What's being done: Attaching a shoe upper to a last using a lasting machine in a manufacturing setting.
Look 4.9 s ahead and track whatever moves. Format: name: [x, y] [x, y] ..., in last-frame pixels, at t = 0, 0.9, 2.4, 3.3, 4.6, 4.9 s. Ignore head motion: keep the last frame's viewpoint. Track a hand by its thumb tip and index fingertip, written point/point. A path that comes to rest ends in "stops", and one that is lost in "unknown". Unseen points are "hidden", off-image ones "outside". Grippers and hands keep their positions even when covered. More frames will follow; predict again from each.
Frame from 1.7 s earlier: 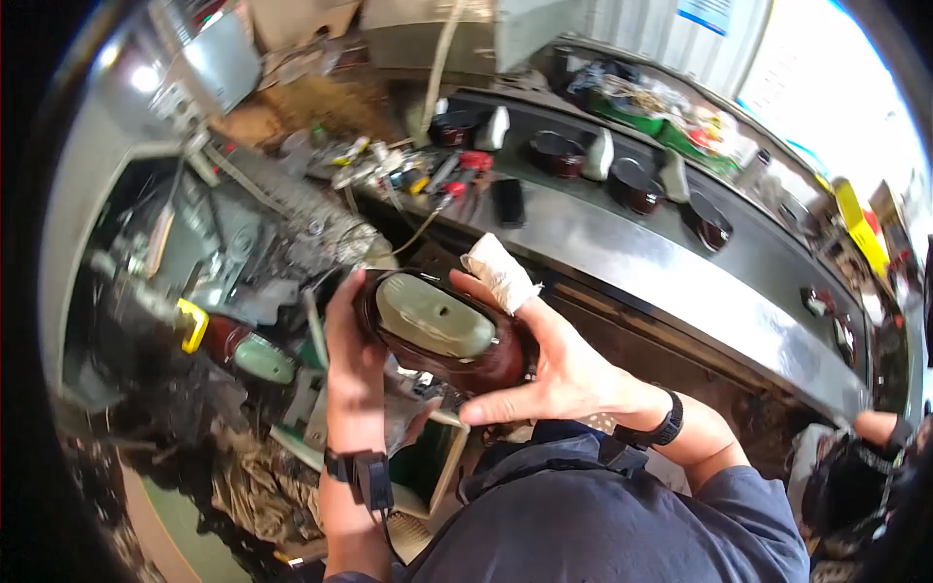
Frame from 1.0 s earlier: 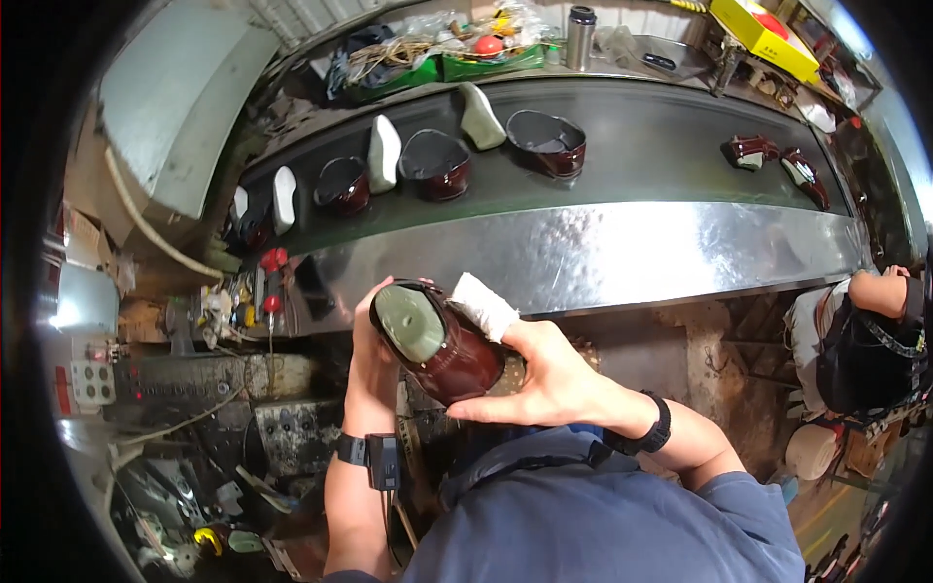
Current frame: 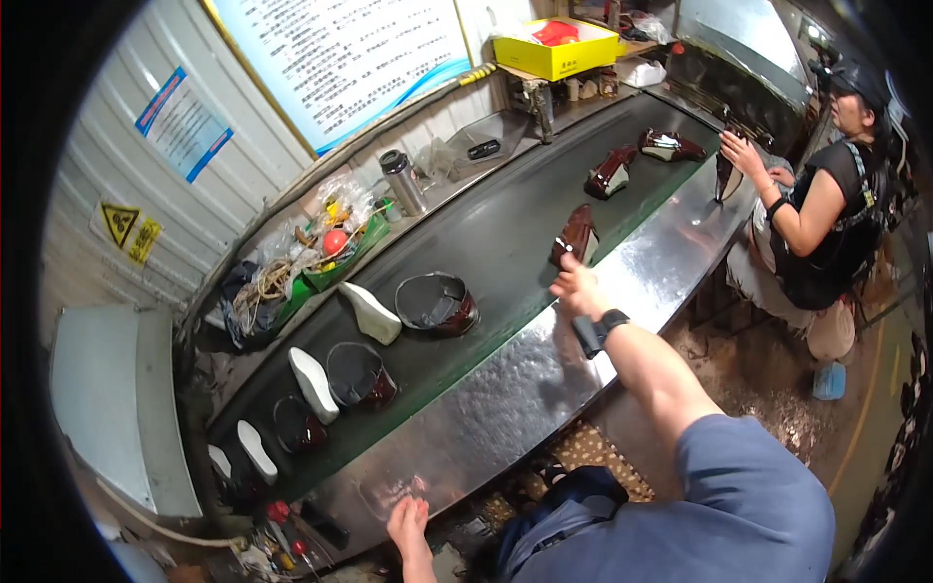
burgundy loafer on green last: [727, 169] [727, 169] [727, 169] [727, 169] [478, 403] [458, 443]
burgundy leather shoe upper: [436, 305] [534, 397] [413, 477] [383, 488] stops
pale green shoe last: [370, 312] [344, 336] hidden [519, 475] stops
left hand: [410, 503]/[410, 499] [389, 346]/[356, 343] [369, 479]/[407, 452] [418, 498]/[409, 503] [554, 415]/[467, 342] [528, 464]/[433, 394]
right hand: [565, 255]/[562, 264] [566, 417]/[568, 401] [458, 527]/[469, 497] [545, 422]/[553, 400] [546, 408]/[523, 320] [515, 470]/[487, 396]

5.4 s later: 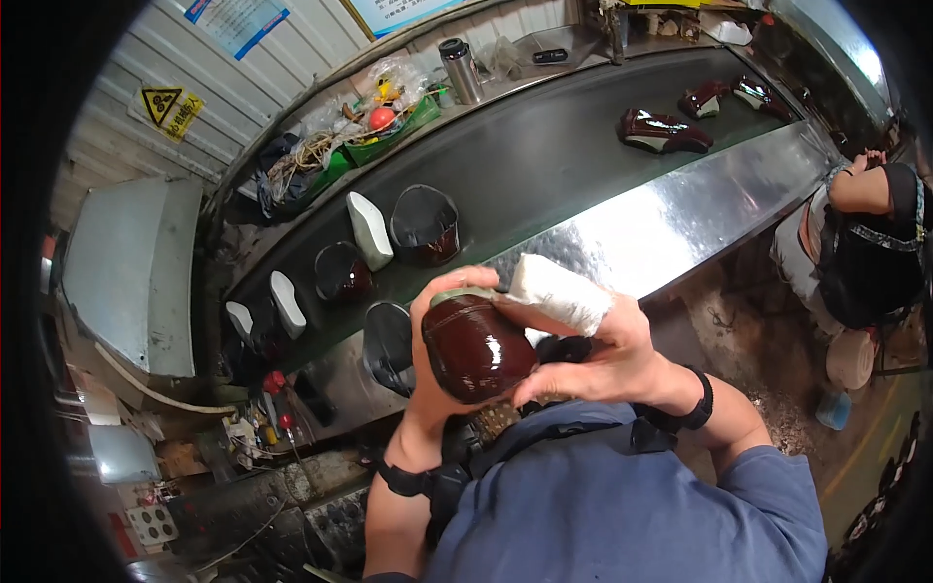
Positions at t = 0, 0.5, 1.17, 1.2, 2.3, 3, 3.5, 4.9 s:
burgundy loafer on green last: [477, 345] [496, 337] [534, 315] [537, 313] [516, 240] [506, 240] [506, 255] [518, 277]
left hand: [532, 374]/[459, 276] [519, 342]/[488, 297] [554, 336]/[543, 298] [561, 337]/[529, 274] [584, 329]/[441, 270] [563, 329]/[471, 265] [446, 328]/[446, 247] [479, 229]/[513, 226]
right hand: [523, 397]/[512, 297] [536, 404]/[531, 311] [555, 256]/[527, 259] [551, 250]/[527, 256] [561, 216]/[544, 202] [574, 256]/[518, 213] [563, 244]/[519, 233] [565, 231]/[539, 241]

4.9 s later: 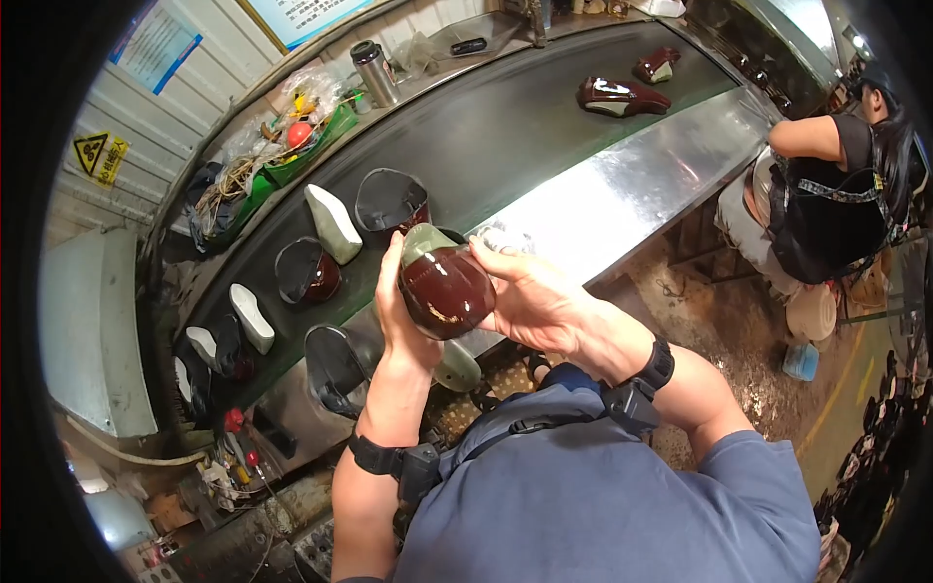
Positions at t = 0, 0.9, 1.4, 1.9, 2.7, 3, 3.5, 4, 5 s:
burgundy loafer on green last: [445, 284] [545, 114] [545, 114] [545, 114] [545, 114] [545, 114] [545, 114] [545, 114] hidden
burgundy leather shoe upper: [337, 370] [330, 360] [319, 330] [414, 340] [418, 349] [361, 389] [324, 560] outside outside
pale green shoe last: [456, 366] [456, 366] [456, 366] [459, 376] [461, 371] [394, 400] [364, 560] outside outside
left hand: [392, 242]/[428, 233] [382, 400]/[344, 372] [369, 344]/[371, 331] [404, 299]/[408, 306] [401, 310]/[386, 318] [339, 346]/[337, 354] [282, 527]/[282, 526] outside outside
right hand: [477, 235]/[453, 249] [548, 138]/[536, 149] [394, 342]/[399, 306] [491, 420]/[478, 409] [471, 393]/[472, 345] [406, 366]/[406, 335] [311, 526]/[326, 511] outside outside

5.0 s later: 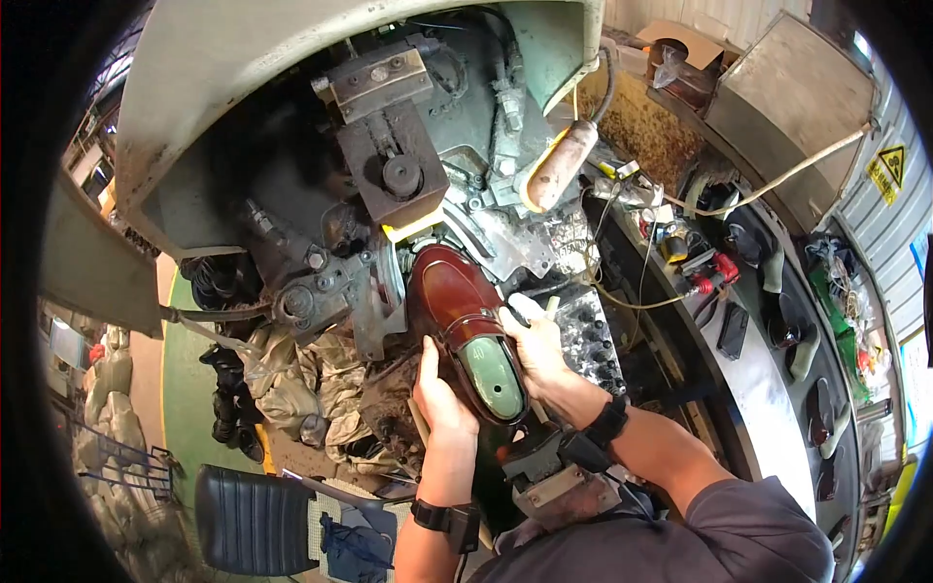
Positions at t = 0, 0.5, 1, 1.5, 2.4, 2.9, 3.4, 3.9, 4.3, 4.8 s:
right hand: [500, 310]/[506, 298] [507, 312]/[509, 315] [500, 314]/[492, 312] [505, 317]/[498, 315] [501, 312]/[498, 305] [503, 317]/[498, 308] [503, 318]/[496, 314] [503, 318]/[494, 316] [508, 317]/[499, 311] [510, 305]/[465, 325]

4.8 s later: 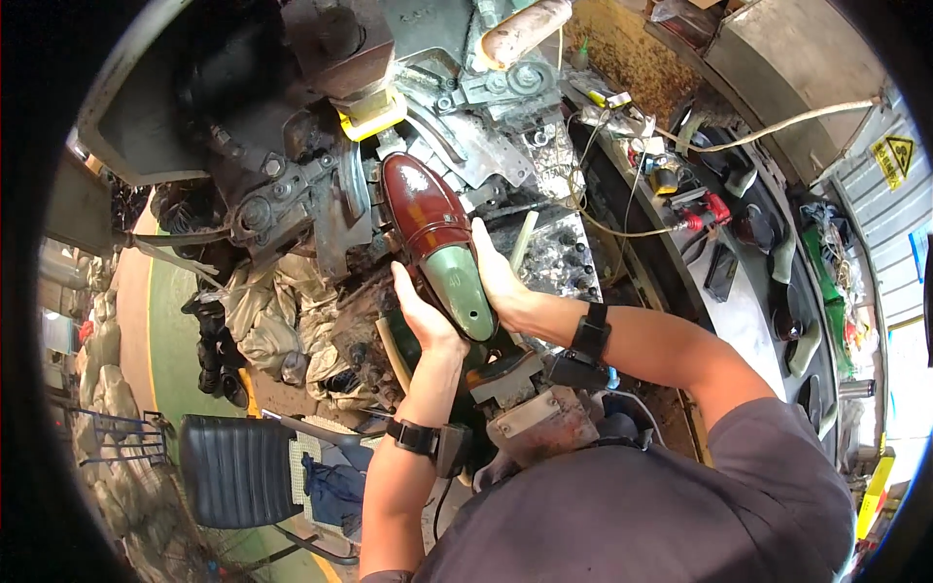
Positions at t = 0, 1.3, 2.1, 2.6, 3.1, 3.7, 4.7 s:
burgundy loafer on green last: hidden hidden [509, 462] [722, 445] [772, 436] [756, 529] [781, 571]
burgundy leather shoe upper: [822, 416] [822, 416] [822, 416] [822, 416] [822, 416] [822, 416] [813, 490]
pale green shoe last: [832, 354] [832, 354] [832, 354] [832, 354] [832, 354] [832, 354] [811, 466]
left hand: [392, 263]/[431, 241] [505, 360]/[492, 347] [329, 327]/[373, 316] [719, 334]/[725, 357] [766, 351]/[759, 365] [755, 430]/[752, 417] [728, 403]/[727, 396]
right hand: [481, 221]/[433, 244] [556, 321]/[566, 313] [574, 519]/[579, 448] [704, 531]/[797, 451] [769, 465]/[789, 434] [776, 553]/[771, 557] [795, 475]/[804, 478]

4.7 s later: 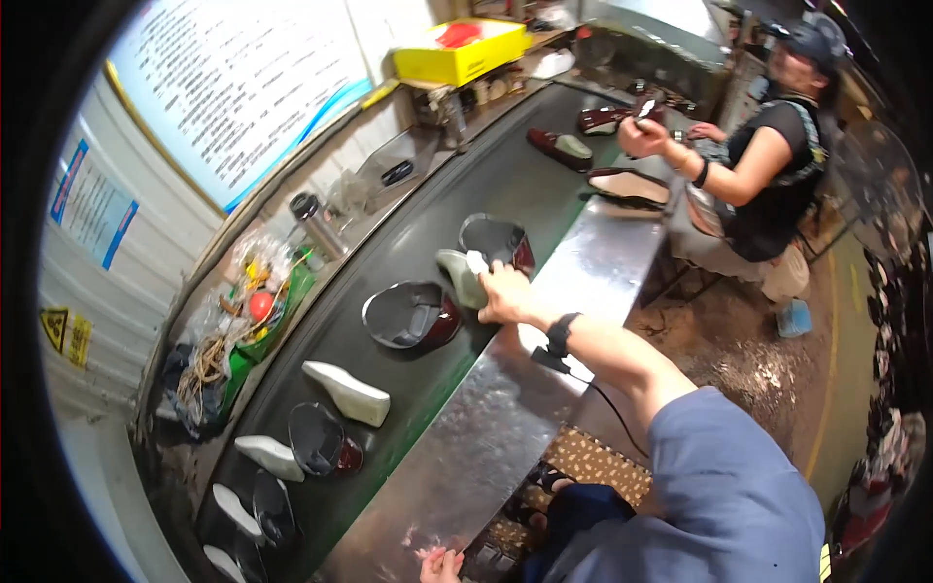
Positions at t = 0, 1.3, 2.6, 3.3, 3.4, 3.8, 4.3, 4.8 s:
burgundy leather shoe upper: [497, 243] [431, 510] [447, 516] [457, 494] [435, 496] [460, 507] [449, 540] outside
pale green shoe last: [462, 275] hidden [496, 561] [501, 506] [473, 514] [500, 512] [478, 543] outside
left hand: [452, 553]/[444, 548] [423, 521]/[438, 494] [383, 532]/[436, 514] [401, 476]/[411, 477] [379, 483]/[373, 486] [408, 487]/[394, 496] [390, 530]/[386, 534] outside
right hand: [486, 314]/[485, 281] [476, 533]/[484, 509] [471, 521]/[455, 478] [539, 530]/[518, 531] [510, 534]/[487, 529] [518, 531]/[488, 504] [481, 548]/[460, 501] outside

